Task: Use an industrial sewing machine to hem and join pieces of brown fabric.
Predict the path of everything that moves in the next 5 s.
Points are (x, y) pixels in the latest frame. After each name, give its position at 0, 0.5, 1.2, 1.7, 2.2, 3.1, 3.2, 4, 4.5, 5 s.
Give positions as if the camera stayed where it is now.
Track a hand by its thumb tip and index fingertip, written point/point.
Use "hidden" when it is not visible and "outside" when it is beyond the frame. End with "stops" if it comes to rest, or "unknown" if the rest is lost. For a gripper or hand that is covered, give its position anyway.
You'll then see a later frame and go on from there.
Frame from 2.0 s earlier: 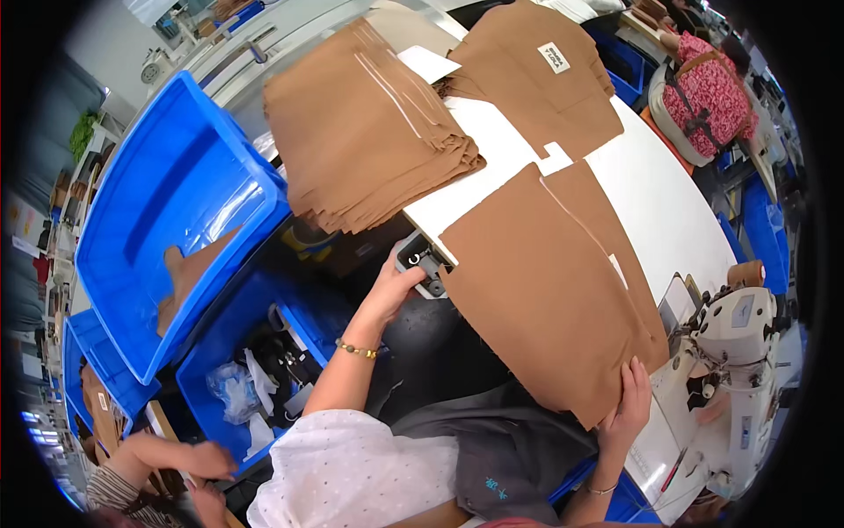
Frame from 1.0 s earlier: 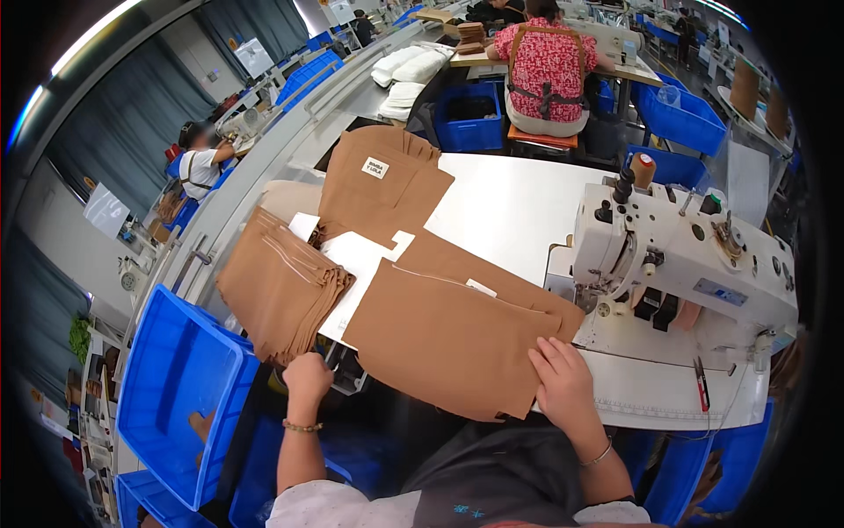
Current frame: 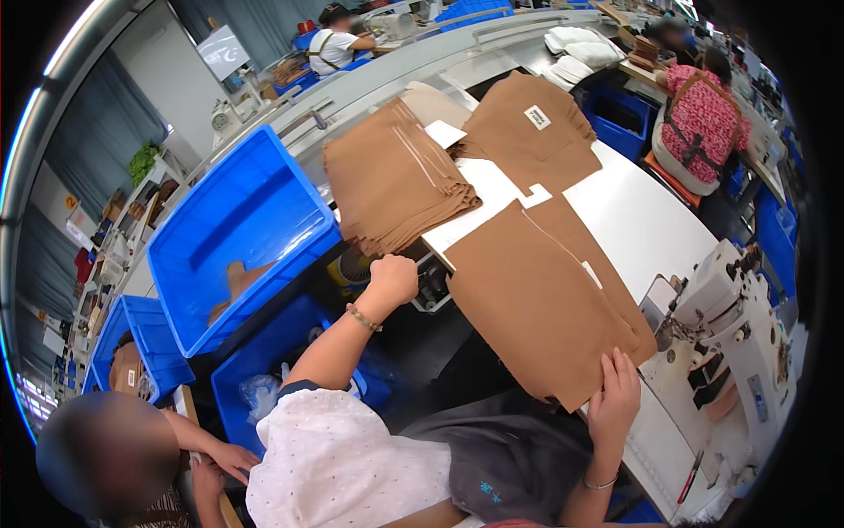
brown fabric panel with white stitching: (534, 306) (534, 306) (534, 306) (534, 306) (534, 306) (541, 317) (547, 314) (550, 328) stops
brown fabric panel with pocket and white label: (584, 251) (584, 251) (584, 251) (584, 251) (584, 251) (584, 251) (584, 251) (559, 251) (553, 252) (545, 243)
left hand: (405, 284)/(402, 281) (248, 351)/(243, 357) (240, 351)/(229, 352) (358, 281)/(366, 286) (408, 256)/(432, 248) (555, 273)/(560, 257) (571, 271)/(576, 254) (611, 336)/(605, 332) (609, 335)/(609, 335) (617, 329)/(615, 327)
right hand: (605, 389)/(608, 358) (599, 390)/(605, 360) (590, 389)/(600, 361) (599, 389)/(604, 360) (588, 390)/(599, 360) (573, 377)/(590, 353) (572, 378)/(587, 359) (628, 363)/(615, 378) (620, 351)/(616, 367) (619, 347)/(626, 344)

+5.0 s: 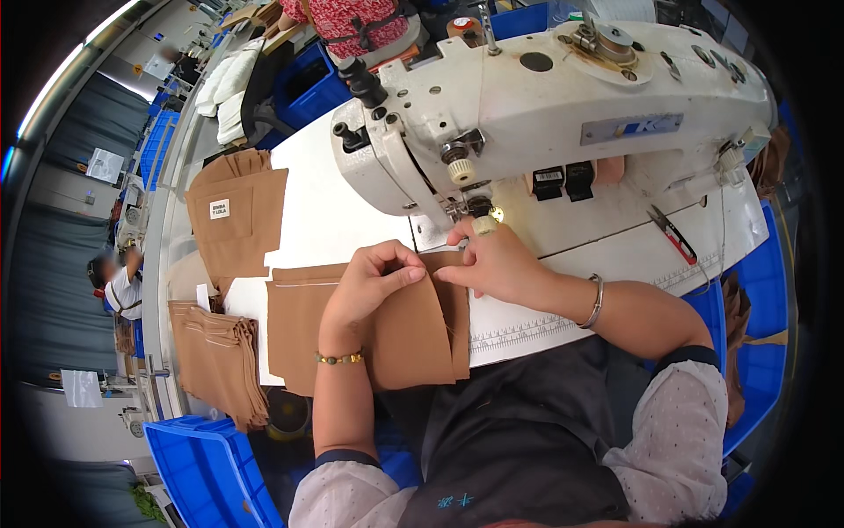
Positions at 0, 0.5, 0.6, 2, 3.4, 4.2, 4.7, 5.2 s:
brown fabric panel with white stitching: (382, 333) (388, 323) (391, 324) (390, 326) (380, 318) (381, 315) (393, 319) (390, 318)
left hand: (421, 271)/(419, 270) (438, 258)/(431, 256) (439, 258)/(428, 257) (442, 265)/(430, 266) (421, 230)/(419, 227) (449, 235)/(442, 233) (444, 223)/(441, 210) (444, 232)/(435, 221)
right hand: (446, 272)/(455, 255) (453, 268)/(441, 248) (457, 267)/(446, 245) (452, 265)/(458, 252) (435, 325)/(446, 341) (482, 269)/(472, 256) (483, 259)/(465, 240) (481, 269)/(481, 262)

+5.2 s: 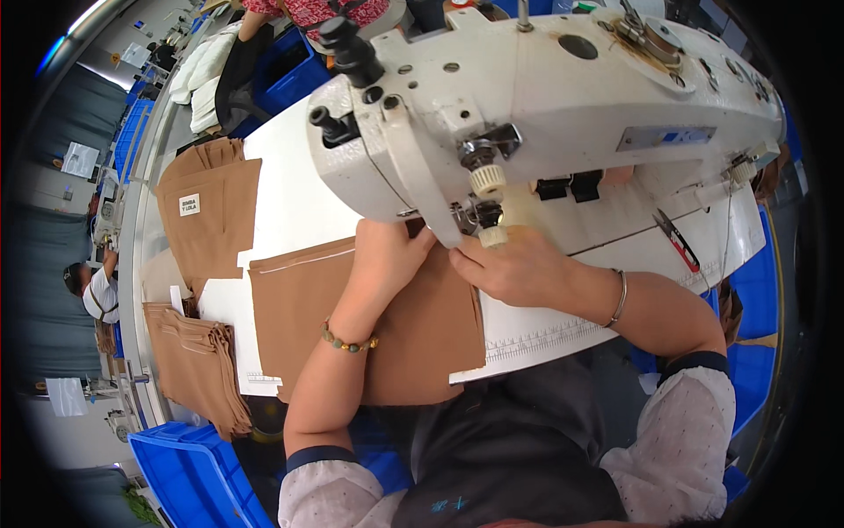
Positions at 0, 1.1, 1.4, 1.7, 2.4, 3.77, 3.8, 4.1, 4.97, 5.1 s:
brown fabric panel with white stitching: (376, 321) (360, 316) (365, 315) (365, 309) (373, 314) (347, 302) (348, 299) (340, 303) (349, 298) (349, 298)
left hand: (434, 228)/(424, 215) (444, 361)/(444, 354) (433, 371)/(446, 347) (445, 341)/(449, 300) (401, 263)/(384, 241) (457, 290)/(451, 242) (455, 287)/(449, 239) (441, 285)/(442, 239) (460, 259)/(473, 257) (460, 262)/(472, 257)
right hand: (476, 270)/(476, 263) (490, 364)/(484, 357) (492, 369)/(494, 359) (498, 370)/(503, 360) (500, 372)/(503, 359) (487, 336)/(500, 328) (485, 334)/(498, 326) (525, 241)/(534, 233) (585, 195)/(585, 186) (596, 184)/(591, 173)

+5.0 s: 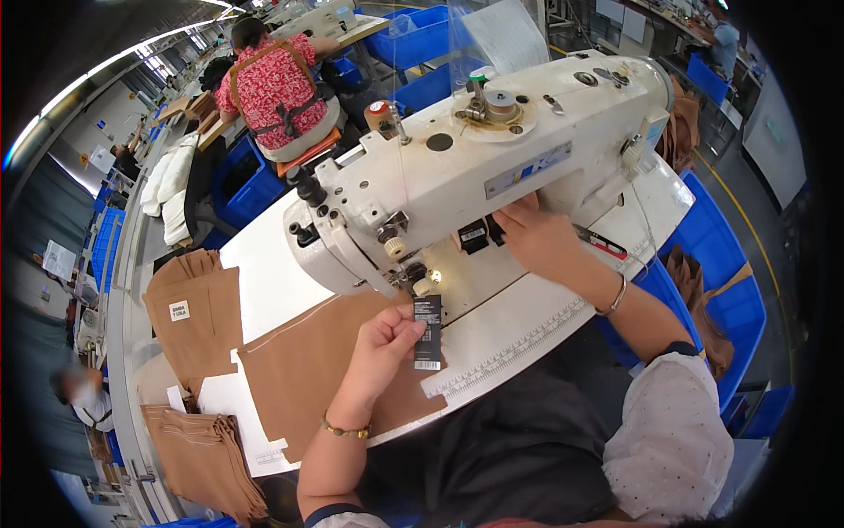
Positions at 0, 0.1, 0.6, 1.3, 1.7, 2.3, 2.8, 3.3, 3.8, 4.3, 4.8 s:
brown fabric panel with white stitching: (332, 370) (332, 370) (332, 370) (332, 370) (341, 369) (344, 349) (337, 358) (317, 367) stops
black care label with barcode: (427, 333) (429, 335) (424, 333) (403, 319) (397, 326) (386, 382) (444, 375) (402, 323) stops
left hand: (417, 320)/(428, 317) (418, 322)/(427, 317) (420, 328)/(423, 317) (401, 330)/(392, 318) (401, 323)/(390, 313) (383, 377)/(373, 372) (444, 372)/(442, 366) (392, 312)/(384, 311) (397, 312)/(378, 313) (399, 310)/(383, 308) (398, 308)/(386, 308)
right hand: (506, 239)/(504, 232) (516, 227)/(509, 220) (449, 382)/(454, 366) (437, 313)/(434, 307) (439, 318)/(435, 310) (447, 372)/(455, 365) (417, 335)/(408, 330) (446, 300)/(456, 297) (452, 364)/(445, 353) (452, 363)/(437, 348) (442, 325)/(436, 322)

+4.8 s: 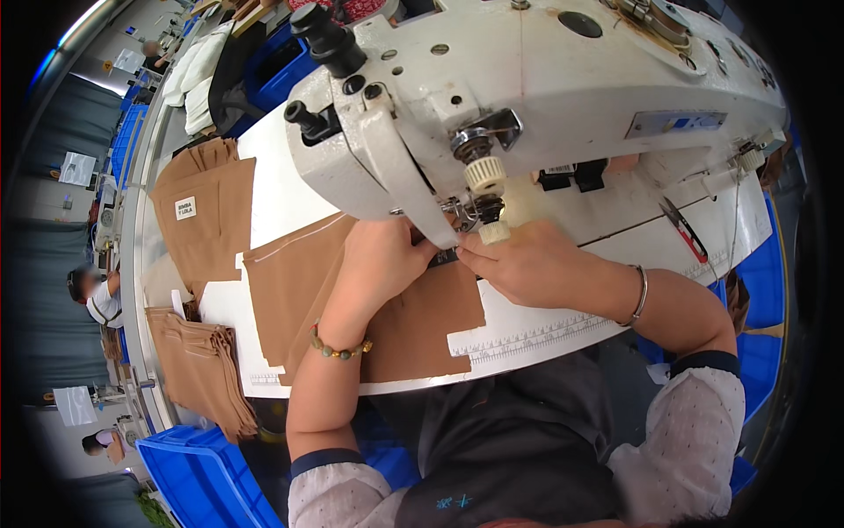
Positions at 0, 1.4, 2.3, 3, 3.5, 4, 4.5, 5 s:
brown fabric panel with white stitching: (327, 288) (352, 295) (349, 295) (343, 281) (345, 281) (331, 257) (321, 242) (349, 318)
left hand: (440, 234)/(425, 231) (426, 299)/(446, 273) (436, 307)/(466, 271) (440, 269)/(453, 236) (443, 283)/(453, 271) (426, 266)/(447, 244) (417, 237)/(434, 217) (444, 298)/(405, 249)
right hand: (488, 268)/(483, 262) (490, 269)/(487, 261) (490, 269)/(483, 260) (488, 238)/(475, 232) (493, 272)/(469, 269) (490, 251)/(488, 244) (488, 245)/(492, 239) (473, 303)/(460, 294)

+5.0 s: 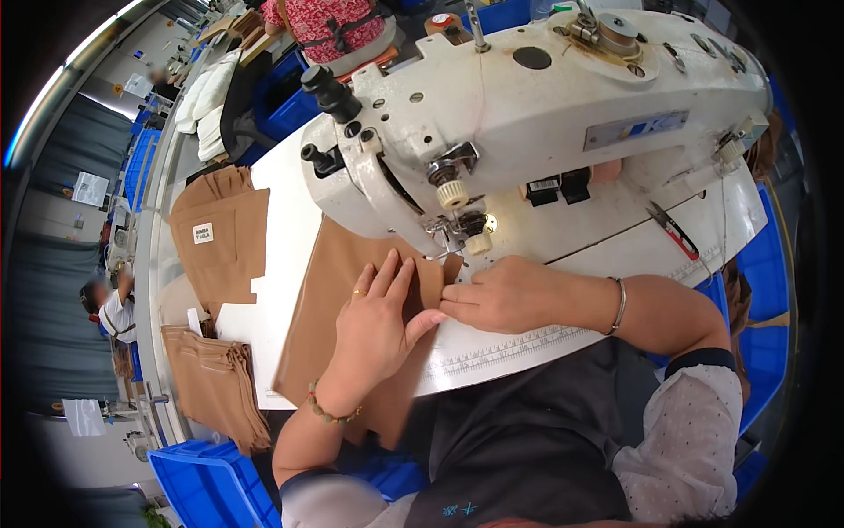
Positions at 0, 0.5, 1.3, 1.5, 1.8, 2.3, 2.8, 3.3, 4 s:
brown fabric panel with white stitching: (356, 330) (392, 329) (392, 328) (392, 329) (393, 327) (395, 320) (394, 322) (405, 324) (410, 331)
left hand: (443, 310)/(407, 266) (436, 284)/(431, 261) (441, 292)/(449, 266) (442, 292)/(450, 265) (442, 291)/(449, 265) (443, 271)/(449, 248) (440, 278)/(447, 252) (486, 417)/(483, 389) (470, 428)/(481, 420)
right hand: (472, 314)/(459, 306) (468, 306)/(464, 299) (478, 308)/(464, 297) (478, 304)/(465, 295) (479, 304)/(465, 296) (478, 285)/(477, 280) (480, 292)/(481, 286) (500, 406)/(513, 392) (503, 434)/(497, 438)

